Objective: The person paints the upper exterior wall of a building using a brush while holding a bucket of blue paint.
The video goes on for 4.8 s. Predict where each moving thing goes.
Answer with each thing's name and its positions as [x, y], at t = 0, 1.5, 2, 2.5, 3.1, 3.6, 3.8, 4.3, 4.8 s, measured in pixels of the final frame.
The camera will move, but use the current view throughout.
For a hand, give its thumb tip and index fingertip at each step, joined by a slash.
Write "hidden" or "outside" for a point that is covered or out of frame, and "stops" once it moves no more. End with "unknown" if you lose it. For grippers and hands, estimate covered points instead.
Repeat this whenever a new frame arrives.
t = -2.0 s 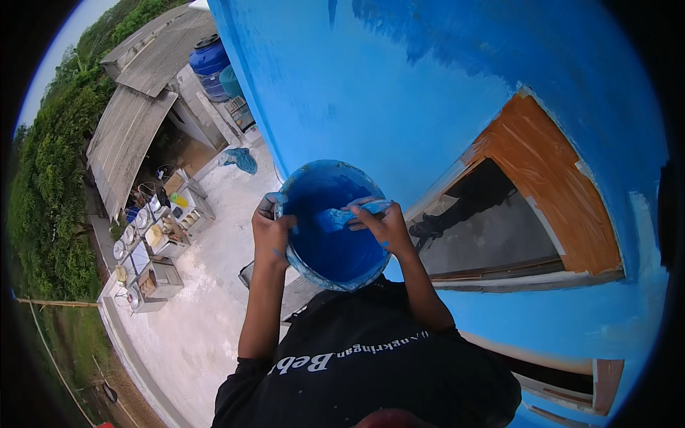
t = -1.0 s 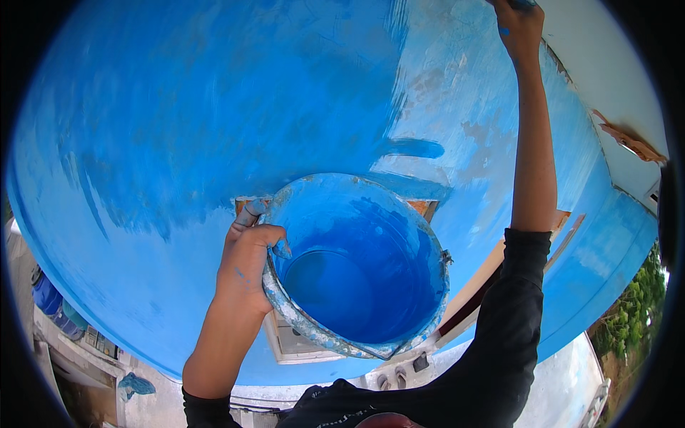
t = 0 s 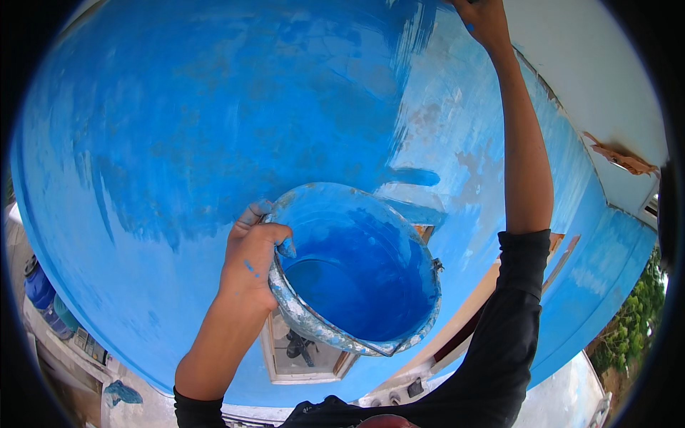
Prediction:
paintbrush: hidden [421, 30] [446, 20] [443, 21] [429, 58] [431, 52] [421, 107] [427, 62] [464, 54]
right hand: outside [423, 25]/[419, 19] [449, 30]/[445, 20] [447, 23]/[440, 16] [434, 59]/[424, 52] [437, 62]/[429, 49] [430, 113]/[418, 102] [431, 69]/[424, 59] [472, 61]/[467, 48]

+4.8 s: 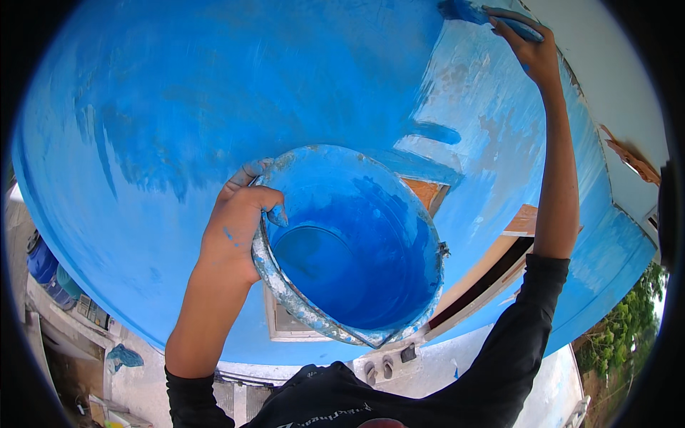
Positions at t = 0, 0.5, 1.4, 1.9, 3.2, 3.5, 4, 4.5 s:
paintbrush: [488, 17] [443, 123] [428, 124] hidden [457, 25] [466, 21] [456, 27] [451, 58]
left hand: [280, 202]/[269, 161] [275, 202]/[258, 164] [283, 209]/[264, 164] [291, 203]/[283, 165] [291, 204]/[281, 172] [292, 203]/[286, 171] [296, 204]/[289, 172] [288, 206]/[282, 173]
right hand: [497, 26]/[492, 13] [447, 127]/[437, 121] [432, 130]/[423, 122] [464, 9]/outside [466, 30]/[458, 20] [471, 30]/[459, 19] [465, 32]/[454, 23] [457, 70]/[444, 60]

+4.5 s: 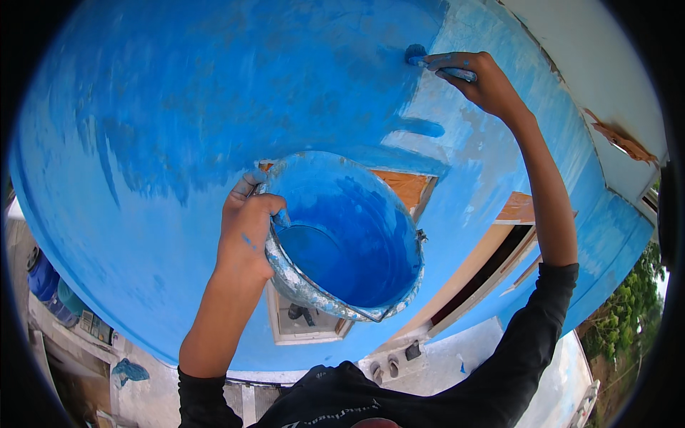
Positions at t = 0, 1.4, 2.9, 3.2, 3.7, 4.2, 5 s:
blue paint bucket: [342, 235] [348, 238] [274, 315] [248, 349] [231, 384] stops
paintbrush: [438, 64] [435, 115] [297, 315] [267, 354] [232, 374] [231, 374] [236, 384]
left hand: [284, 203]/[278, 174] [291, 214]/[281, 189] [244, 316]/[235, 300] [229, 360]/[216, 349] [223, 404]/[204, 398] [215, 407]/[199, 401] [214, 401]/[199, 394]
right hand: [444, 75]/[430, 65] [438, 127]/[431, 118] [298, 317]/[294, 314] [263, 356]/[264, 353] [230, 376]/[229, 373] [231, 378]/[228, 375] [238, 389]/[236, 388]

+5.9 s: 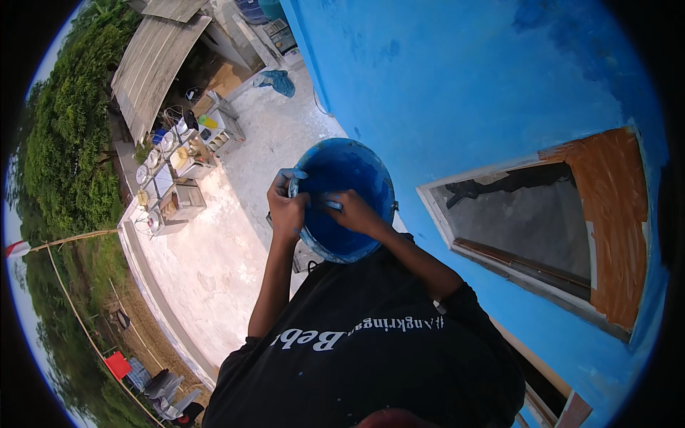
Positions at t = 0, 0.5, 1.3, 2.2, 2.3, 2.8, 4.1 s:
paintbrush: [325, 203] [333, 197] [347, 188] [331, 184] [331, 183] [340, 209] [335, 207]
right hand: [323, 207]/[318, 200] [327, 206]/[322, 199] [346, 194]/[343, 189] [326, 189]/[321, 178] [328, 187]/[323, 177] [336, 217]/[334, 214] [325, 211]/[327, 211]

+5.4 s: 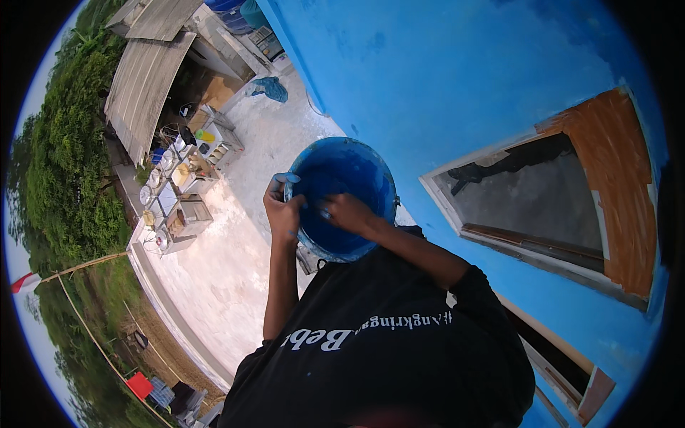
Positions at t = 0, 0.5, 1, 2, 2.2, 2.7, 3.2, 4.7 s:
blue paint bucket: [341, 199] [339, 199] [339, 202] [408, 193] [429, 197] [475, 229] [520, 274] [604, 340]
paintbrush: [324, 211] [325, 205] [336, 199] [390, 188] [411, 197] [470, 232] [552, 266] hidden
left hand: [304, 197]/[298, 179] [299, 196]/[293, 179] [299, 202]/[293, 186] [355, 178]/[357, 156] [379, 171]/[385, 150] [442, 187]/[457, 167] [512, 227]/[530, 211] [628, 272]/[644, 253]
right hand: [324, 213]/[316, 202] [323, 209]/[318, 199] [326, 198]/[328, 196] [383, 189]/[383, 185] [411, 196]/[407, 191] [478, 228]/[469, 217] [552, 270]/[552, 261] unknown

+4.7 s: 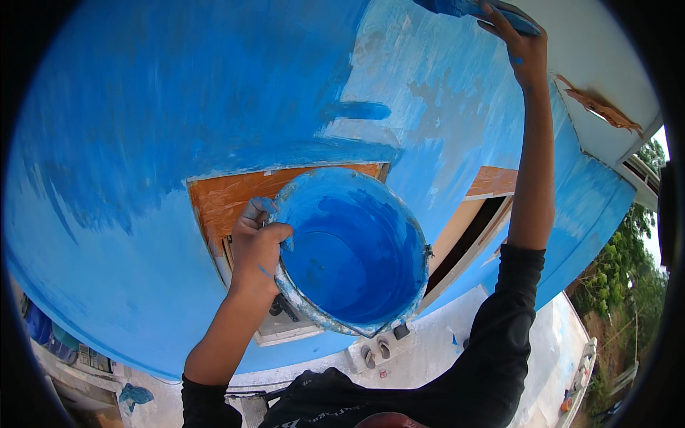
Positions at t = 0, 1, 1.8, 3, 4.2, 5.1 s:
blue paint bucket: [349, 250] [320, 231] [324, 235] [320, 240] [318, 234] [313, 237]
paintbrush: [473, 10] [415, 15] outside outside outside [387, 110]
left hand: [289, 231]/[275, 213] [251, 208]/[237, 186] [255, 209]/[244, 189] [254, 211]/[240, 192] [240, 193]/[228, 170] [247, 196]/[232, 175]
right hand: [488, 18]/[484, 7] [419, 14]/[413, 6] [413, 4]/outside outside outside [393, 115]/[381, 106]

